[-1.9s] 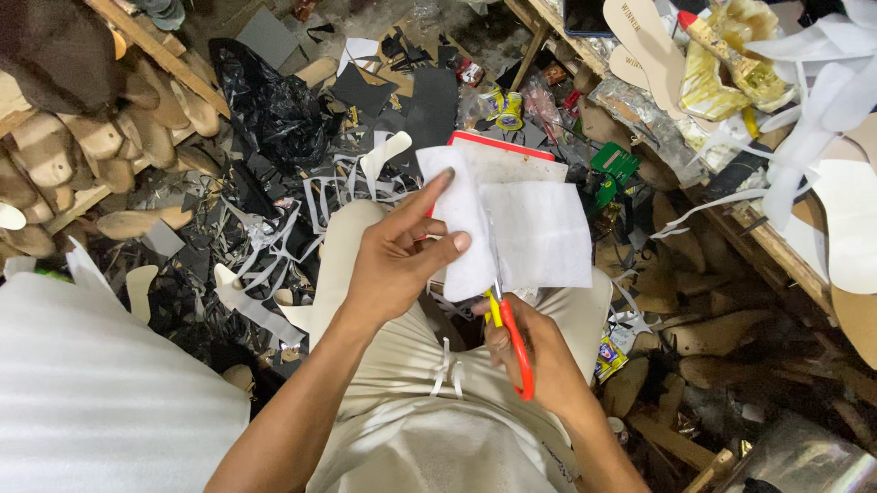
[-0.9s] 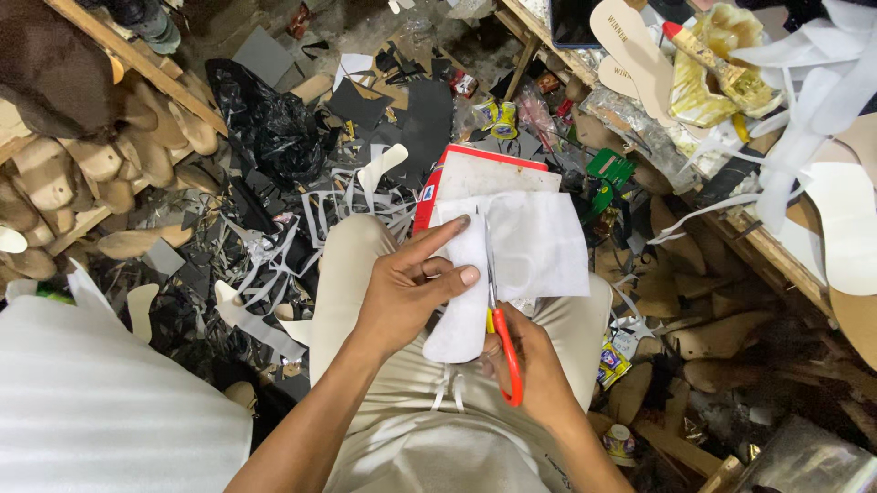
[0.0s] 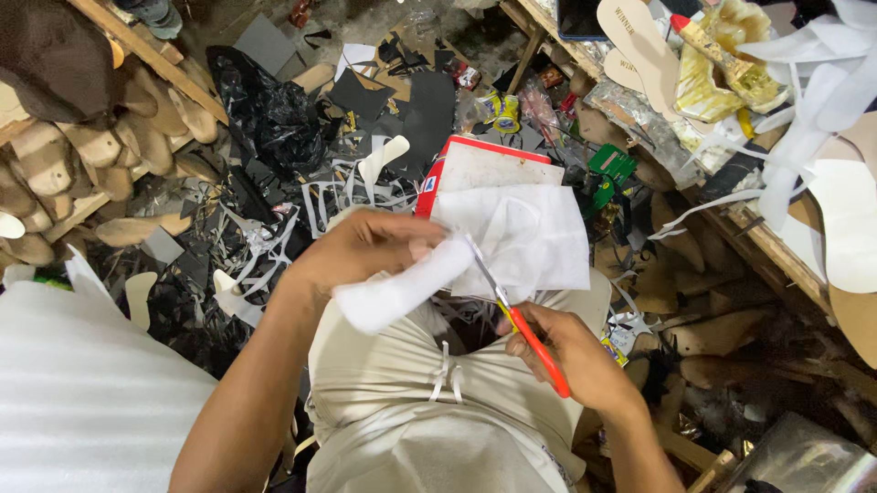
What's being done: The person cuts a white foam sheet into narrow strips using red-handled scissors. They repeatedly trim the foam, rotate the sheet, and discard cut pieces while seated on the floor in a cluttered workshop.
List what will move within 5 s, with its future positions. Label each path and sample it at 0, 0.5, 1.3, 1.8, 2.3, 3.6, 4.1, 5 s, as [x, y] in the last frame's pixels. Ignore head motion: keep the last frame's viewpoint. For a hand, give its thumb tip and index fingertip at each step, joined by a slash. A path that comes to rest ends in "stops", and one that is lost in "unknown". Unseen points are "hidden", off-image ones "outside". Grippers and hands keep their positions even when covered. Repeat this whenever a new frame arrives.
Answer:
red-handled scissors: [513, 312] [503, 294] [498, 304] [548, 280] [814, 131] [551, 275] [496, 328] [502, 295]
white foam insole piece: [404, 285] [428, 235] [437, 170] [503, 234] [843, 81] hidden hidden hidden
white foam sheet: [518, 238] [518, 238] [518, 238] [518, 238] [525, 245] [500, 218] [451, 160] [496, 220]
left hand: [422, 250]/[442, 219] [482, 241]/[467, 201] [459, 229]/[449, 182] [481, 274]/[479, 227] [490, 266]/[493, 214] [440, 235]/[433, 175] [425, 212]/[409, 159] [451, 261]/[460, 212]
right hand: [510, 345]/[505, 338] [487, 311]/[475, 297] [486, 331]/[482, 318] [503, 295]/[508, 283] [838, 83]/[805, 93] [546, 299]/[561, 267] [488, 355]/[475, 331] [500, 301]/[471, 314]

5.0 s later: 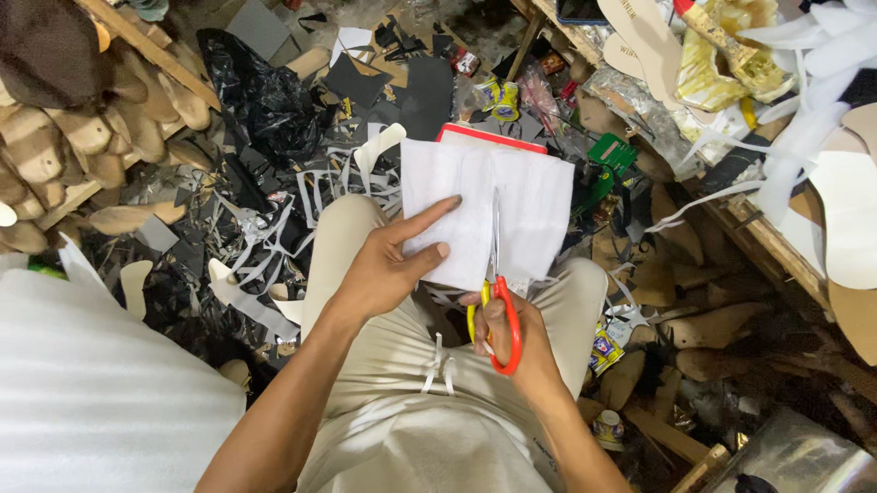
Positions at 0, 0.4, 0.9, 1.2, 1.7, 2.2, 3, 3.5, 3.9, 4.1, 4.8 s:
red-handled scissors: [496, 288] [494, 277] [480, 283] [476, 298] [477, 290] [479, 289] [477, 289] [475, 291] [478, 285] [492, 281] [502, 278]
white foam sheet: [485, 212] [483, 227] [362, 158] [438, 162] [447, 166] [458, 185] [452, 209] [448, 220] [443, 230] [461, 245] [438, 255]
left hand: [444, 252]/[454, 203] [437, 266]/[452, 215] [401, 217]/[376, 153] [458, 234]/[443, 162] [459, 239]/[448, 162] [461, 236]/[449, 161] [454, 225]/[435, 160] [450, 232]/[447, 176] [459, 228]/[447, 174] [473, 241]/[466, 191] [451, 249]/[467, 207]
right hand: [493, 294]/[465, 306] [488, 284]/[483, 316] [463, 314]/[462, 295] [469, 340]/[456, 302] [463, 319]/[452, 300] [461, 319]/[458, 302] [460, 314]/[458, 310] [473, 313]/[453, 313] [470, 308]/[467, 320] [487, 300]/[466, 310] [499, 299]/[478, 299]

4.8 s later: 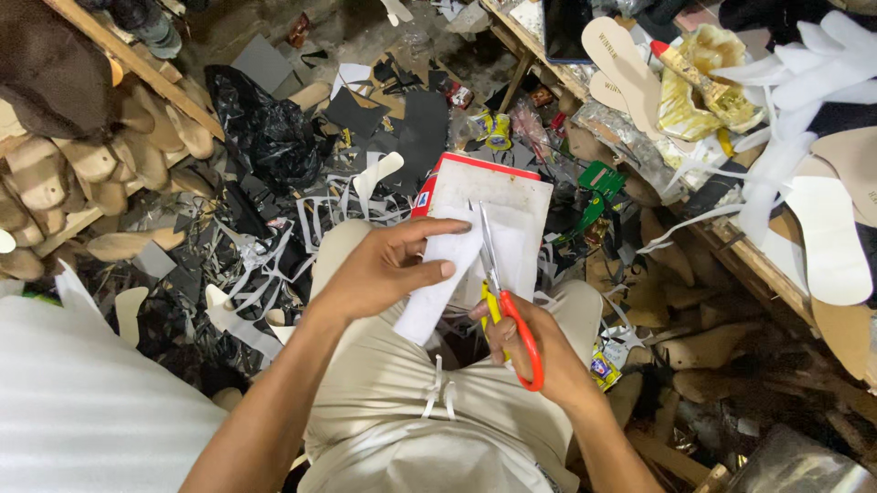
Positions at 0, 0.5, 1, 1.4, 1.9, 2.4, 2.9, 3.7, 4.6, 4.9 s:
red-handled scissors: [500, 299] [492, 300] [504, 293] [504, 289] [494, 315] [486, 311] [496, 345] [491, 298] [476, 298] [489, 290]
white foam sheet: [441, 274] [439, 265] [441, 247] [426, 244] [445, 167] [454, 215] [461, 249] [461, 294] [399, 239] [403, 228]
left hand: [451, 270]/[466, 230] [449, 269]/[413, 183] [477, 241]/[465, 200] [468, 250]/[462, 204] [442, 221]/[426, 171] [450, 242]/[442, 187] [463, 255]/[453, 210] [463, 272]/[463, 232] [450, 239]/[439, 208] [461, 240]/[451, 201]
right hand: [499, 318]/[478, 320] [479, 325]/[469, 317] [490, 315]/[476, 298] [496, 315]/[474, 298] [488, 352]/[476, 331] [478, 350]/[466, 324] [469, 332]/[466, 327] [484, 325]/[479, 314] [458, 325]/[457, 319] [473, 314]/[465, 308]

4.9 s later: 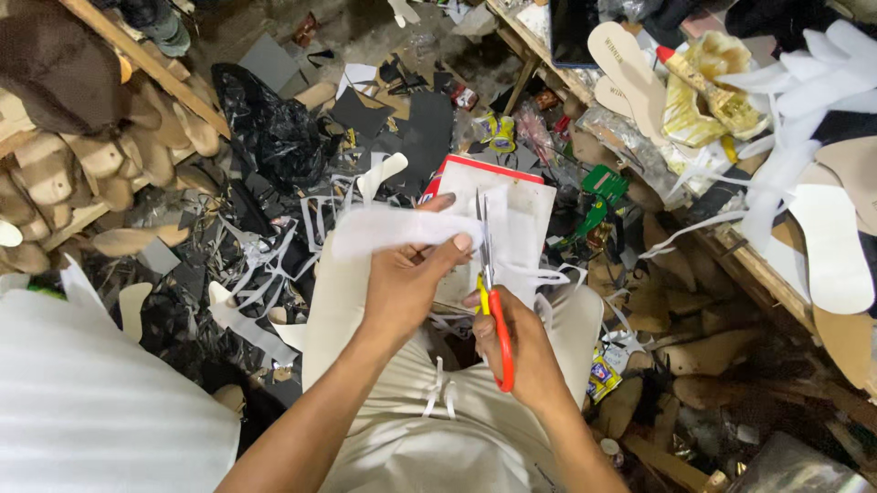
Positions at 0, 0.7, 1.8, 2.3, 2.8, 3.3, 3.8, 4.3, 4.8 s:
red-handled scissors: [491, 293] [553, 280] [627, 247] [545, 271] [485, 314] [486, 319] [493, 313] [487, 318] [500, 305]
white foam sheet: [407, 230] [543, 235] hidden hidden hidden hidden hidden hidden hidden
white foam strip: hidden hidden [500, 263] [462, 219] [450, 196] [447, 222] [456, 245] [450, 263] [462, 291]
left hand: [464, 243]/[455, 203] [496, 277]/[504, 240] [449, 253]/[465, 223] [478, 257]/[468, 205] [469, 253]/[462, 194] [463, 252]/[458, 192] [471, 267]/[463, 202] [461, 257]/[452, 206] [479, 287]/[480, 238]
right hand: [475, 316]/[467, 310] [518, 290]/[517, 294] [574, 260]/[600, 240] [496, 297]/[515, 273] [476, 354]/[460, 317] [468, 347]/[465, 328] [478, 346]/[472, 333] [475, 347]/[468, 325] [488, 334]/[480, 319]

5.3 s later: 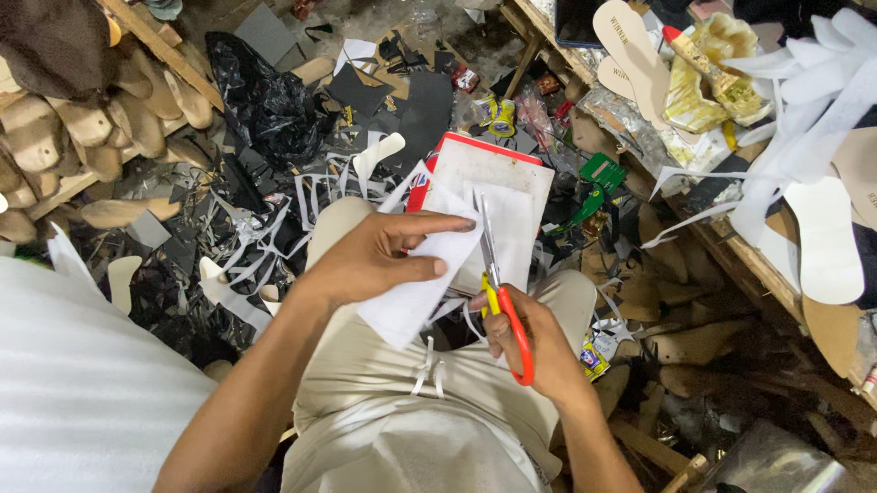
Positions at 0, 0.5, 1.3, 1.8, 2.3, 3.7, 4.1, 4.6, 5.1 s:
red-handled scissors: [499, 290] [496, 281] [487, 287] [482, 287] [479, 294] [482, 283] [496, 277] [499, 301] [477, 279]
white foam strip: [425, 274] [420, 204] [424, 147] [459, 168] [447, 207] [454, 239] [460, 273] [398, 257] [397, 201]
left hand: [442, 277]/[468, 230] [465, 243]/[459, 199] [455, 210]/[449, 176] [461, 226]/[443, 175] [451, 221]/[438, 160] [445, 225]/[445, 192] [454, 247]/[453, 197] [414, 232]/[417, 172] [452, 217]/[435, 175]
right hand: [491, 315]/[476, 311] [475, 303]/[469, 294] [472, 312]/[466, 309] [465, 314]/[460, 305] [464, 323]/[459, 309] [463, 309]/[460, 295] [486, 295]/[479, 306] [505, 339]/[489, 324] [458, 309]/[458, 295]

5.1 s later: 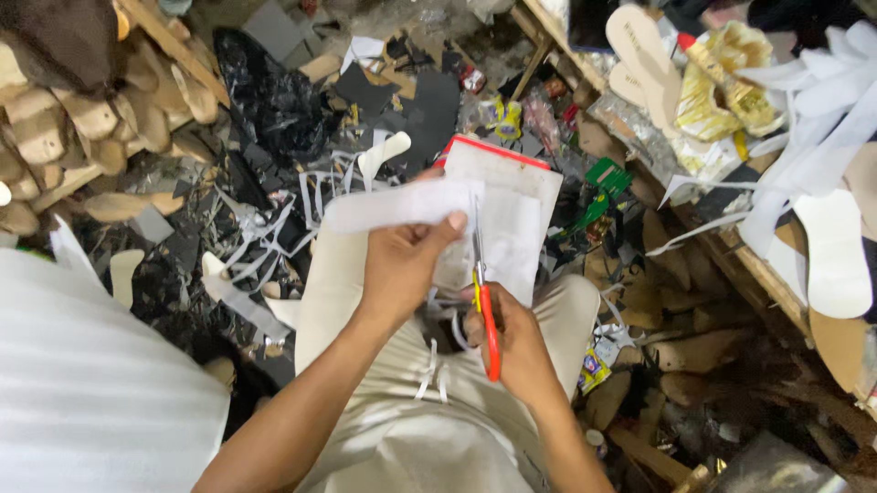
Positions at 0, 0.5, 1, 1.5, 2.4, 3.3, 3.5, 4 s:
red-handled scissors: [482, 285] [491, 285] [499, 286] [623, 263] [594, 247] [500, 307] [476, 307] [480, 293]
white foam half sheet: [508, 244] [508, 244] [508, 244] [508, 244] [508, 244] [438, 128] [474, 150] [485, 169]
white foam strip: [404, 205] [419, 208] [443, 171] [583, 218] hidden hidden hidden hidden
left hand: [460, 222]/[443, 180] [470, 245]/[453, 182] [447, 229]/[430, 169] [509, 278]/[505, 226] [449, 213]/[425, 163] [430, 182]/[422, 123] [463, 213]/[448, 150] [477, 237]/[461, 167]
right hand: [463, 314]/[463, 300] [476, 305]/[467, 299] [489, 310]/[482, 309] [575, 268]/[576, 279] [545, 261]/[565, 252] [477, 343]/[490, 304] [464, 346]/[463, 302] [472, 342]/[455, 292]

